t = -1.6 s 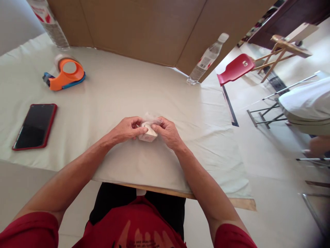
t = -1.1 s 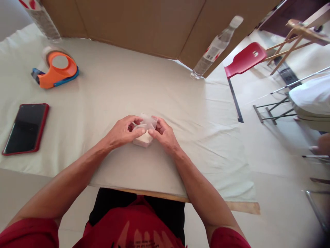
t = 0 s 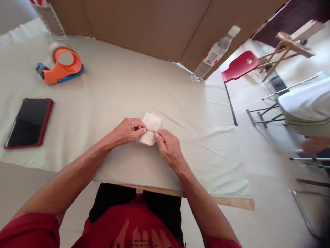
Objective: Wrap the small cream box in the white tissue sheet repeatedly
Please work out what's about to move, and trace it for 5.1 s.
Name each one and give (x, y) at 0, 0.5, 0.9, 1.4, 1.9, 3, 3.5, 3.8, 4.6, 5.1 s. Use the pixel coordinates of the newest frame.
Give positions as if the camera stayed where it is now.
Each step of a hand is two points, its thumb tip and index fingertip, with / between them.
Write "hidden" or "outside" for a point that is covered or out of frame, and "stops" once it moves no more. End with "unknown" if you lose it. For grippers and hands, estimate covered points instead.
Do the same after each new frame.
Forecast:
small cream box: (148, 138) (149, 140) (150, 132) (149, 128) (149, 131) (148, 130) (148, 129) (149, 129) (149, 130) (147, 121)
white tissue sheet: (151, 126) (151, 127) (149, 127) (149, 126) (150, 127) (148, 126) (149, 128) (149, 128) (149, 128) (147, 120)
left hand: (146, 130)/(147, 134) (145, 134)/(148, 128) (147, 133)/(150, 130) (145, 123)/(144, 127) (149, 128)/(148, 125) (149, 127)/(147, 113) (148, 128)/(148, 118) (149, 128)/(150, 125) (148, 127)/(149, 126) (147, 122)/(144, 107)
right hand: (155, 133)/(150, 135) (142, 147)/(146, 135) (147, 138)/(147, 130) (149, 125)/(150, 129) (157, 117)/(154, 120) (152, 116)/(146, 111) (147, 135)/(149, 116) (148, 135)/(149, 121) (147, 135)/(149, 119) (146, 126)/(147, 115)

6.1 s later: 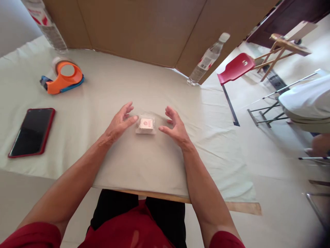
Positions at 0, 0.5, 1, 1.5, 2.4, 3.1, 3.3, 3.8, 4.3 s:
small cream box: (146, 125) (146, 125) (146, 125) (145, 124) (145, 126) (142, 135) (141, 138) (142, 133) (144, 131)
left hand: (138, 117)/(133, 103) (143, 130)/(143, 119) (143, 127)/(143, 119) (144, 127)/(143, 121) (144, 130)/(145, 114) (147, 127)/(138, 103) (143, 122)/(145, 110) (142, 119)/(148, 110) (143, 125)/(139, 119)
right hand: (157, 127)/(164, 106) (148, 135)/(149, 116) (146, 118)/(146, 118) (143, 129)/(143, 118) (147, 118)/(147, 122) (151, 95)/(153, 101) (150, 91)/(152, 97) (146, 120)/(151, 113) (156, 115)/(152, 116)

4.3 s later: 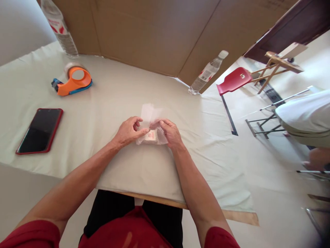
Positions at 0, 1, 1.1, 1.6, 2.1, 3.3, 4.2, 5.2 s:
small cream box: (151, 136) (151, 136) (151, 136) (150, 133) (196, 143) (196, 143) (173, 134) (150, 133)
white tissue sheet: (152, 125) (151, 124) (150, 129) (149, 134) (149, 134) (149, 138) (149, 140) (147, 141)
left hand: (147, 130)/(143, 123) (140, 127)/(143, 117) (142, 130)/(147, 124) (146, 146)/(149, 122) (146, 152)/(150, 126) (143, 145)/(143, 121) (143, 145)/(143, 123) (142, 143)/(143, 122)
right hand: (160, 120)/(156, 121) (160, 133)/(157, 126) (159, 148)/(154, 140) (150, 139)/(150, 124) (198, 144)/(207, 134) (159, 127)/(163, 117) (169, 139)/(173, 124) (153, 142)/(153, 124)

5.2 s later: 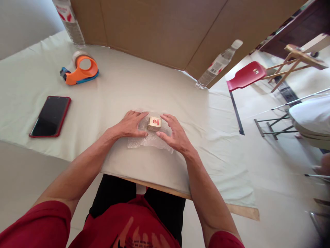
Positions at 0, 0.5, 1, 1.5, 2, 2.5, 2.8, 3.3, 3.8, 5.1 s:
small cream box: (154, 124) (155, 123) (154, 122) (153, 124) (153, 125) (149, 124) (145, 123) (140, 122) (142, 123) (150, 125)
white tissue sheet: (151, 132) (150, 127) (153, 121) (153, 123) (154, 124) (144, 122) (141, 120) (140, 120) (156, 111) (161, 114)
left hand: (146, 134)/(148, 114) (150, 124)/(150, 111) (150, 121)/(147, 123) (148, 122)/(145, 124) (148, 122)/(146, 124) (137, 121)/(140, 116) (132, 123)/(134, 118) (139, 124)/(132, 122) (140, 123)/(135, 121) (146, 124)/(151, 122)
right hand: (157, 133)/(158, 116) (159, 131)/(157, 132) (157, 120)/(159, 123) (156, 122)/(159, 125) (165, 119)/(162, 120) (149, 128)/(147, 124) (147, 125)/(147, 124) (145, 125)/(144, 120) (149, 124)/(148, 123) (155, 126)/(150, 123)

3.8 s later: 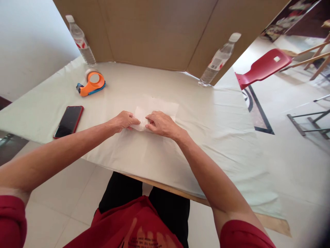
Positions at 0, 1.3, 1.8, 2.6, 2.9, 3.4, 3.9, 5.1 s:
small cream box: (142, 124) (148, 124) (153, 126) (153, 126) (155, 127) (157, 127) (158, 127) (155, 125)
white tissue sheet: (154, 112) (158, 114) (161, 119) (160, 117) (160, 116) (161, 116) (160, 116) (157, 114)
left hand: (140, 124)/(135, 122) (144, 123)/(149, 122) (149, 125)/(152, 124) (149, 128)/(154, 120) (152, 128)/(157, 124) (152, 128)/(157, 125) (152, 128)/(156, 129) (153, 129)/(157, 117)
right hand: (148, 125)/(148, 124) (153, 126)/(149, 123) (179, 128)/(180, 127) (166, 124)/(173, 113) (166, 121)/(174, 112) (163, 127)/(168, 116) (164, 119)/(171, 112) (156, 129)/(161, 112)

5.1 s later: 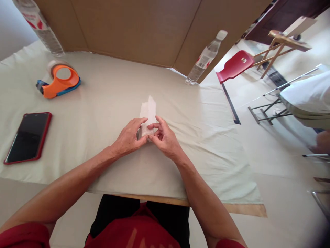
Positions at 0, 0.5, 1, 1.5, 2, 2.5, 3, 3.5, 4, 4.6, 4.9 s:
small cream box: (147, 132) (149, 132) (147, 133) (147, 132) (146, 134) (146, 140) (148, 138) (145, 139) stops
white tissue sheet: (148, 118) (148, 116) (148, 120) (148, 119) (147, 124) (146, 137) (148, 136) (145, 133) stops
left hand: (146, 135)/(149, 122) (145, 135)/(150, 135) (147, 133)/(148, 134) (148, 133)/(149, 135) (147, 134)/(140, 117) (147, 138)/(143, 133) (142, 138)/(145, 132) (144, 133)/(140, 134) (142, 128)/(139, 136) stops
right hand: (150, 136)/(153, 115) (159, 133)/(146, 115) (157, 116)/(159, 109) (148, 113)/(151, 114) (149, 120)/(150, 118) (149, 142)/(146, 137) (150, 140)/(146, 134) (146, 141)/(146, 123) (146, 143)/(150, 119) (144, 144)/(147, 133) (146, 141)/(148, 134)

